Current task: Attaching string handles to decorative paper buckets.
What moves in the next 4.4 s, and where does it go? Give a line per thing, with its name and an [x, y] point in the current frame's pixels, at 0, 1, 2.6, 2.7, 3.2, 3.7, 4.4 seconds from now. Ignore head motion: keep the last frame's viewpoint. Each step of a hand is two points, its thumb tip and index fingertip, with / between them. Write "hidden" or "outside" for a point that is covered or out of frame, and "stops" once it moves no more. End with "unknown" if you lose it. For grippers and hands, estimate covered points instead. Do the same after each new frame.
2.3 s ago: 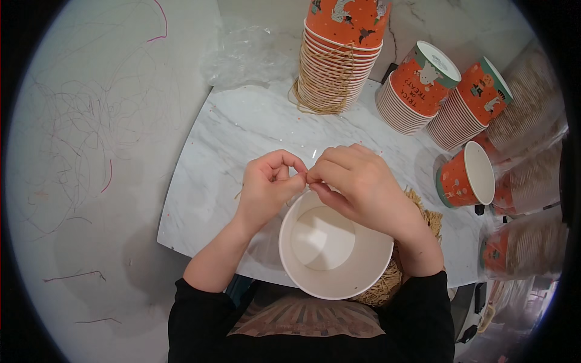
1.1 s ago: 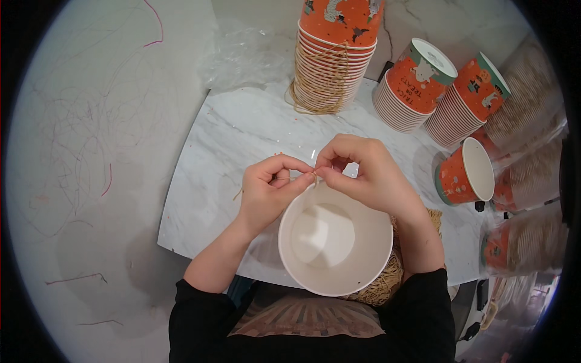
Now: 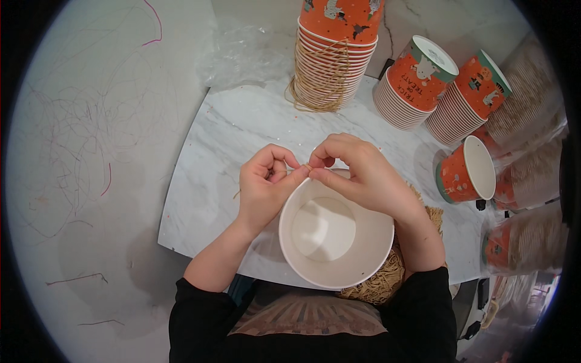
tan piece of string: [309, 170] [311, 171] [311, 175] [314, 182] [310, 172] [305, 173] [311, 173]
left hand: [306, 170]/[295, 167] [305, 173]/[301, 172] [302, 172]/[302, 170] [306, 174]/[307, 173] [298, 164]/[307, 167] [308, 178]/[311, 165] [302, 177]/[299, 172]
right hand: [316, 174]/[322, 167] [320, 173]/[321, 167] [330, 181]/[333, 175] [325, 186]/[331, 179] [320, 175]/[326, 171] [320, 174]/[324, 171] [324, 176]/[328, 174]

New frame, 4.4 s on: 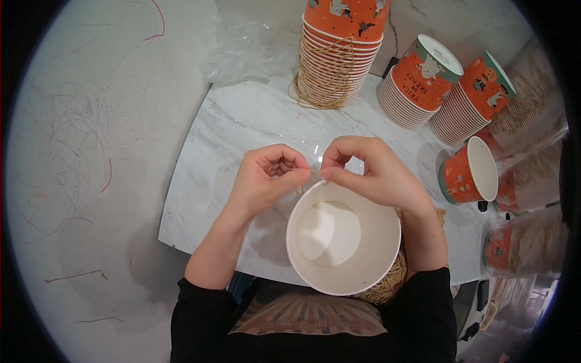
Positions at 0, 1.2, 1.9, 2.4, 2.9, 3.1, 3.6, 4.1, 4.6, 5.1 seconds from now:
orange paper bucket with white interior: [343, 238] [342, 236] [340, 235] [340, 234] [340, 235] [344, 251] [340, 243] [341, 242] [340, 241] [339, 236]
tan piece of string: [314, 171] [315, 167] [313, 166] [312, 166] [308, 166] [293, 162] [314, 171] [311, 169] [307, 168] [297, 159]
left hand: [305, 174]/[302, 169] [304, 166]/[305, 168] [303, 160]/[304, 159] [299, 158]/[303, 162] [297, 153]/[300, 160] [250, 129]/[258, 132] [307, 170]/[307, 167] [306, 159]/[303, 152] [298, 152]/[291, 148] [276, 135]/[267, 136]
right hand: [328, 174]/[332, 172] [334, 169]/[336, 168] [327, 174]/[332, 173] [324, 168]/[327, 169] [325, 171]/[330, 169] [332, 186]/[336, 185] [328, 172]/[333, 173] [315, 167]/[315, 174] [315, 169]/[313, 174] [323, 170]/[321, 177]

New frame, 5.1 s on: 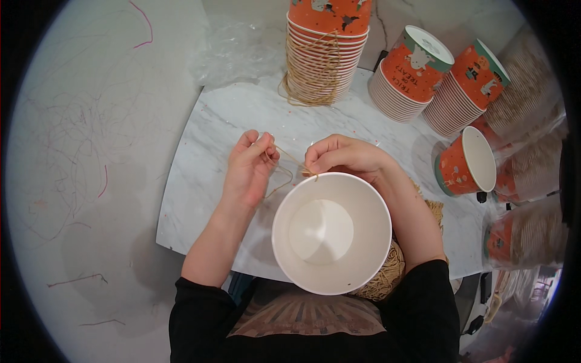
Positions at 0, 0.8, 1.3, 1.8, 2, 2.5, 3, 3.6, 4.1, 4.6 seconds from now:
orange paper bucket with white interior: [331, 233] [331, 235] [331, 238] [330, 237] [330, 236] [337, 239] [340, 246] [354, 244] [321, 184] [313, 189]
tan piece of string: [286, 157] [288, 156] [311, 162] [321, 138] [341, 135] [341, 155] [324, 181] [339, 181] [366, 153] [318, 187]
left hand: [264, 134]/[256, 136] [272, 138]/[266, 141] [300, 156]/[290, 151] [302, 162]/[294, 159] [304, 167]/[296, 158] [328, 183]/[332, 141] [318, 187]/[316, 184] [329, 260]/[326, 239] [308, 229]/[316, 201] [307, 220]/[296, 173]
right hand: [312, 167]/[310, 174] [314, 174]/[315, 179] [305, 130]/[288, 170] [372, 90]/[367, 98] [406, 82]/[399, 93] [357, 162]/[364, 174] [344, 182]/[334, 171] [352, 183]/[350, 176] [384, 163]/[384, 156] [335, 192]/[335, 185]

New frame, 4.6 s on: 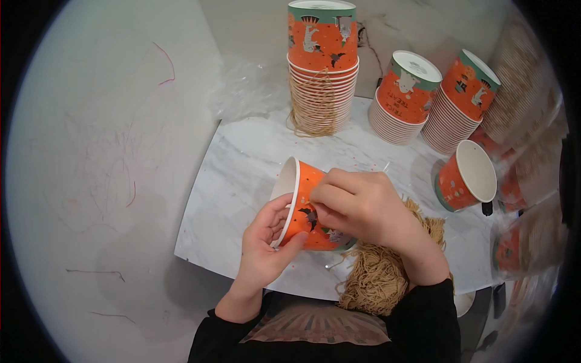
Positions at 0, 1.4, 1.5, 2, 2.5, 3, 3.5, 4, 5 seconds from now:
orange paper bucket with white interior: [309, 207] [316, 227] [316, 234] [343, 253] [339, 247] [336, 244] [336, 237] [331, 249] [327, 244]
tan piece of string: [310, 203] [323, 196] [324, 194] [321, 191] [309, 193] [313, 184] [317, 180] [311, 185] [310, 184]
left hand: [304, 233]/[295, 193] [298, 210]/[298, 202] [302, 207]/[304, 200] [314, 184]/[316, 180] [298, 198]/[300, 190] [308, 188]/[307, 186] [303, 186]/[302, 179] [305, 183]/[302, 180] [304, 188]/[302, 183]
right hand: [325, 207]/[323, 201] [343, 196]/[337, 184] [339, 196]/[337, 186] [334, 198]/[335, 190] [324, 199]/[324, 194] [323, 187]/[323, 186] [325, 175]/[327, 177] [322, 189]/[321, 186] unknown

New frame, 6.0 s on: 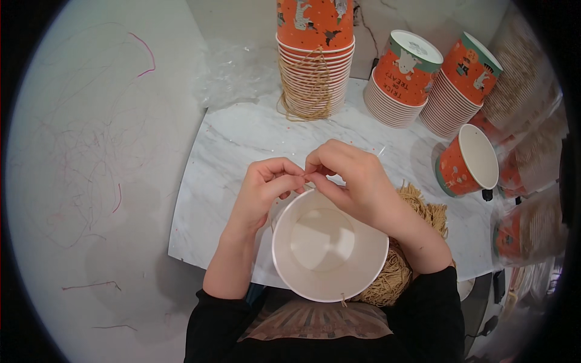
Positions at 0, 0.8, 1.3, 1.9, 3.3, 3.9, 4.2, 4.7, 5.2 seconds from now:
tan piece of string: [306, 179] [306, 175] [307, 178] [311, 173] [318, 172] [318, 170] [319, 173] [315, 170] [311, 171]
left hand: [297, 180]/[304, 177] [300, 174]/[307, 173] [300, 176]/[303, 171] [306, 169]/[305, 164] [310, 163]/[308, 161] [306, 173]/[308, 166] [303, 174]/[311, 172] [306, 166]/[311, 169] [299, 164]/[302, 166]
right hand: [317, 179]/[317, 169] [313, 186]/[323, 180] [316, 185]/[319, 178] [318, 182]/[322, 173] [321, 167]/[324, 161] [322, 165]/[323, 167] [320, 167]/[320, 170] [320, 169]/[322, 165] [320, 176]/[326, 172]

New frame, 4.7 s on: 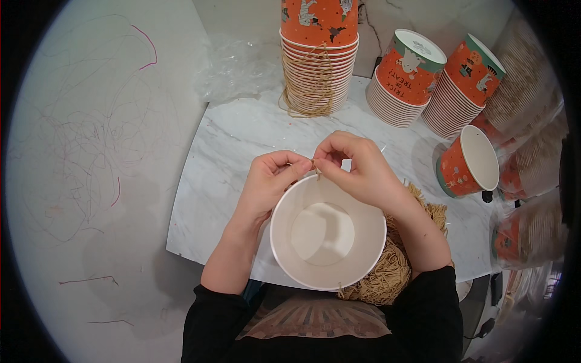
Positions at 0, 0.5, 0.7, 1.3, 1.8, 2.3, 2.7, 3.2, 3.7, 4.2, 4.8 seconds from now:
orange paper bucket with white interior: [328, 232] [327, 231] [324, 233] [322, 230] [323, 229] [324, 229] [324, 229] [328, 229] [327, 231] [319, 241] [320, 239]
tan piece of string: [315, 167] [311, 168] [309, 170] [309, 165] [308, 166] [310, 165] [309, 161] [316, 160] [306, 165] [303, 167] [301, 169]
left hand: [306, 162]/[311, 166] [299, 161]/[302, 162] [299, 161]/[301, 162] [300, 158]/[302, 163] [301, 159]/[304, 163] [301, 158]/[304, 161] [303, 150]/[305, 148] [309, 158]/[311, 161] [292, 157]/[295, 161] [296, 155]/[296, 159] [287, 156]/[289, 160]
right hand: [320, 166]/[322, 162] [320, 172]/[327, 168] [322, 176]/[325, 170] [317, 169]/[321, 166] [319, 173]/[321, 168] [319, 170]/[320, 167] [315, 159]/[317, 161] [322, 157]/[323, 161] [323, 169]/[321, 172] [312, 177]/[308, 183] [315, 178]/[312, 183]

